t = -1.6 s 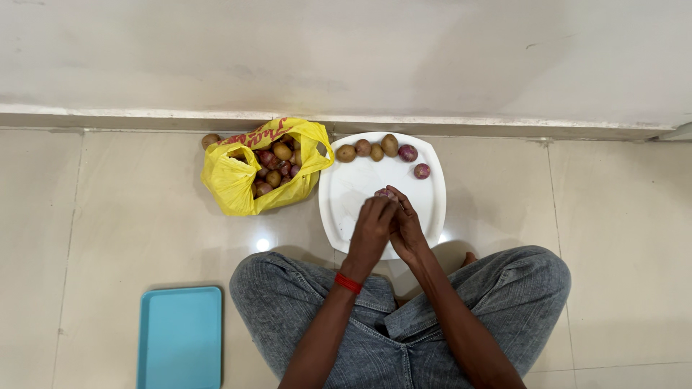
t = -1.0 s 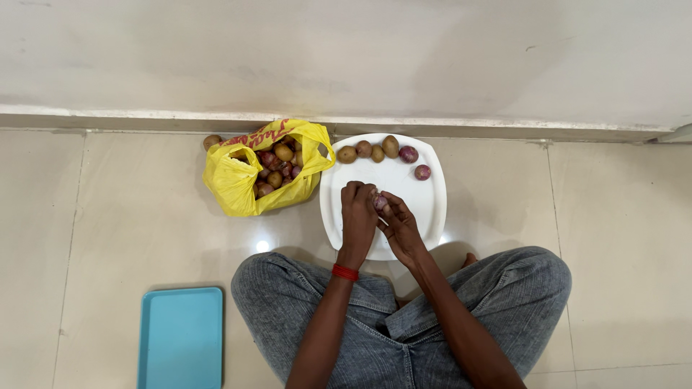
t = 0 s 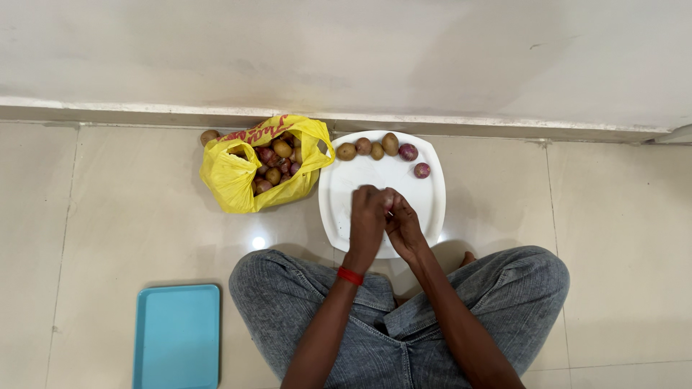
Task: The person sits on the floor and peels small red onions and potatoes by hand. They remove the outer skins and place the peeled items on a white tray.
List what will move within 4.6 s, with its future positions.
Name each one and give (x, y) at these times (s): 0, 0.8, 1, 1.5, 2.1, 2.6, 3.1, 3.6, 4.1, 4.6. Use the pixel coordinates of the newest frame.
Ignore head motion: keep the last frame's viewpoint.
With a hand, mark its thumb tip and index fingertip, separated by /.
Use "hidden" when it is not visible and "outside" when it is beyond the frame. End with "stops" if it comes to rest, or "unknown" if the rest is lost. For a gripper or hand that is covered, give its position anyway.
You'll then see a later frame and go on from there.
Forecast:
small grey cloth: (381, 199) (378, 200) (362, 201) (384, 202) (371, 196) (374, 197) (377, 199) stops
left hand: (388, 209)/(391, 196) (383, 208)/(383, 198) (364, 191)/(365, 189) (388, 215)/(392, 194) (375, 204)/(380, 188) (381, 209)/(389, 194) (376, 204)/(380, 189) (379, 206)/(385, 193) (382, 210)/(390, 197) (383, 213)/(389, 199)
right hand: (399, 196)/(384, 191) (394, 196)/(379, 189) (397, 199)/(384, 193) (401, 201)/(387, 195) (386, 205)/(385, 189) (387, 209)/(387, 191) (397, 200)/(391, 183) (388, 203)/(385, 187) (392, 205)/(387, 191) (394, 202)/(382, 192)

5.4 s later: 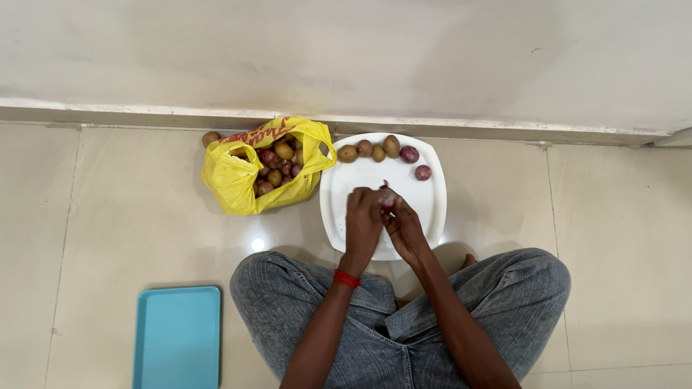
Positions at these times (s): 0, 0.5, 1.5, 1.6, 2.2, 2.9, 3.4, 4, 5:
red onion: (387, 201) (389, 199) (405, 201) (407, 201) (401, 204) (406, 167) (405, 167) (402, 167) (398, 165)
small grey cloth: (381, 198) (385, 200) hidden hidden hidden (381, 166) (401, 156) (395, 152) (392, 154)
left hand: (377, 204)/(383, 195) (383, 212)/(391, 197) (345, 198)/(347, 188) (341, 200)/(341, 193) (340, 215)/(340, 207) (385, 164)/(381, 151) (394, 178)/(407, 156) (389, 167)/(400, 149) (388, 171)/(399, 153)
right hand: (399, 197)/(383, 194) (403, 197)/(388, 197) (417, 193)/(402, 192) (420, 193)/(407, 192) (413, 195)/(399, 194) (422, 161)/(407, 158) (410, 167)/(405, 161) (411, 163)/(404, 153) (397, 176)/(401, 152)

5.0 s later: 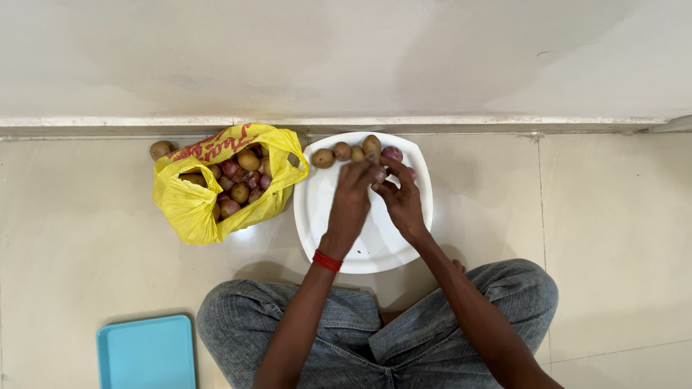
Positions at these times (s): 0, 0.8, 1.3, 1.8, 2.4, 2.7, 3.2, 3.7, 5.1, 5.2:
red onion: (377, 174) (367, 182) (378, 175) (372, 181) (378, 177) (378, 175) (374, 180) (374, 183) (379, 191) (385, 187)
small grey cloth: (371, 168) (355, 175) (366, 179) (362, 176) (387, 184) (379, 172) (385, 183) (379, 181) (370, 181) (380, 187)
left hand: (366, 187)/(378, 167) (355, 175)/(361, 164) (363, 186)/(369, 168) (361, 188)/(373, 174) (381, 211)/(392, 190) (376, 204)/(383, 181) (382, 211)/(390, 196) (380, 211)/(388, 192) (370, 202)/(380, 177) (375, 209)/(388, 186)
right hand: (376, 187)/(381, 160) (370, 196)/(387, 155) (390, 177)/(385, 159) (375, 191)/(374, 169) (380, 192)/(396, 153) (381, 197)/(391, 155) (378, 193)/(395, 156) (378, 200)/(391, 159) (394, 182)/(377, 178) (398, 182)/(382, 178)

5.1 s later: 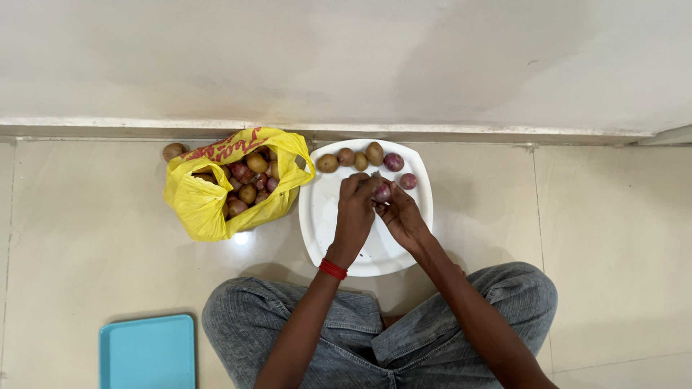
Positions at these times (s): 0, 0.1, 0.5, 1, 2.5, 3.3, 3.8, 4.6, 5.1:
small grey cloth: (372, 182) (382, 187) (368, 183) (373, 185) (389, 190) (387, 186) (385, 185) (388, 188) (366, 202)
left hand: (372, 201)/(381, 177) (377, 208)/(389, 185) (364, 195)/(375, 176) (368, 200)/(380, 179) (380, 209)/(392, 193) (378, 210)/(390, 189) (374, 206)/(387, 188) (380, 212)/(391, 193) (364, 195)/(368, 191)

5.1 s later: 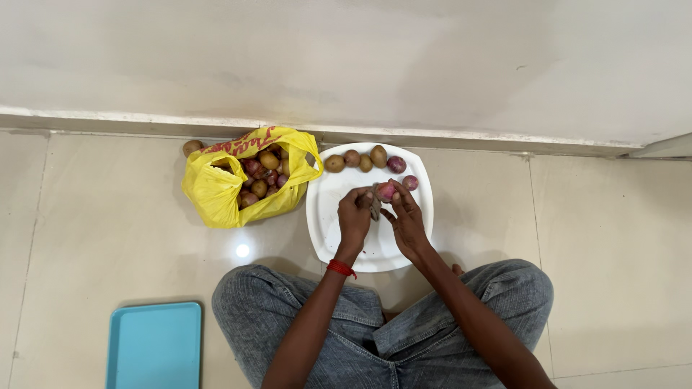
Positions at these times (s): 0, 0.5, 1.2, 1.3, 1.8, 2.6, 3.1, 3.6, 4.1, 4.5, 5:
red onion: (386, 192) (388, 196) (398, 184) stops
small grey cloth: (372, 201) (340, 216) (332, 212) (333, 212) (340, 213) (372, 206) (366, 205) (335, 209) (350, 211) (372, 216) (364, 216)
yellow-brown potato: hidden hidden hidden hidden hidden hidden hidden (341, 198) (369, 213) (378, 216) (376, 216)
left hand: (370, 194)/(373, 191) (336, 206)/(339, 204) (324, 205)/(323, 202) (325, 205)/(324, 201) (332, 205)/(332, 200) (375, 206)/(373, 196) (370, 207)/(366, 199) (346, 205)/(342, 201) (354, 212)/(353, 200) (370, 227)/(380, 210) (367, 218)/(371, 205)
right hand: (397, 193)/(389, 182) (391, 195)/(390, 187) (401, 193)/(395, 183) (404, 192)/(395, 181) (402, 188)/(395, 185) (266, 198)/(258, 189) (252, 208)/(246, 196) (354, 188)/(336, 183) (383, 211)/(372, 203) (387, 216)/(373, 210) (388, 216)/(374, 209)

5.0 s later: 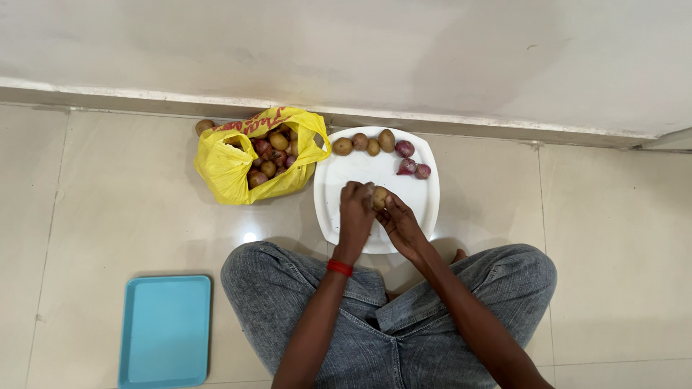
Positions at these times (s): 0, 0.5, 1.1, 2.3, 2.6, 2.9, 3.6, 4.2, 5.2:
small grey cloth: (368, 194) (378, 196) (364, 195) (371, 192) (372, 194) (381, 194) (378, 191) (375, 188) (387, 197)
left hand: (370, 197)/(374, 184) (377, 207)/(384, 193) (367, 191)/(367, 185) (370, 197)/(377, 185) (370, 199)/(377, 185) (379, 203)/(388, 190) (390, 216)/(399, 202) (373, 199)/(380, 183) (383, 211)/(390, 192)
right hand: (391, 196)/(377, 191) (383, 203)/(377, 186) (394, 193)/(378, 187) (379, 206)/(377, 187) (398, 193)/(384, 183) (399, 193)/(381, 187) (399, 198)/(387, 190) (395, 197)/(381, 188) (399, 192)/(386, 191)

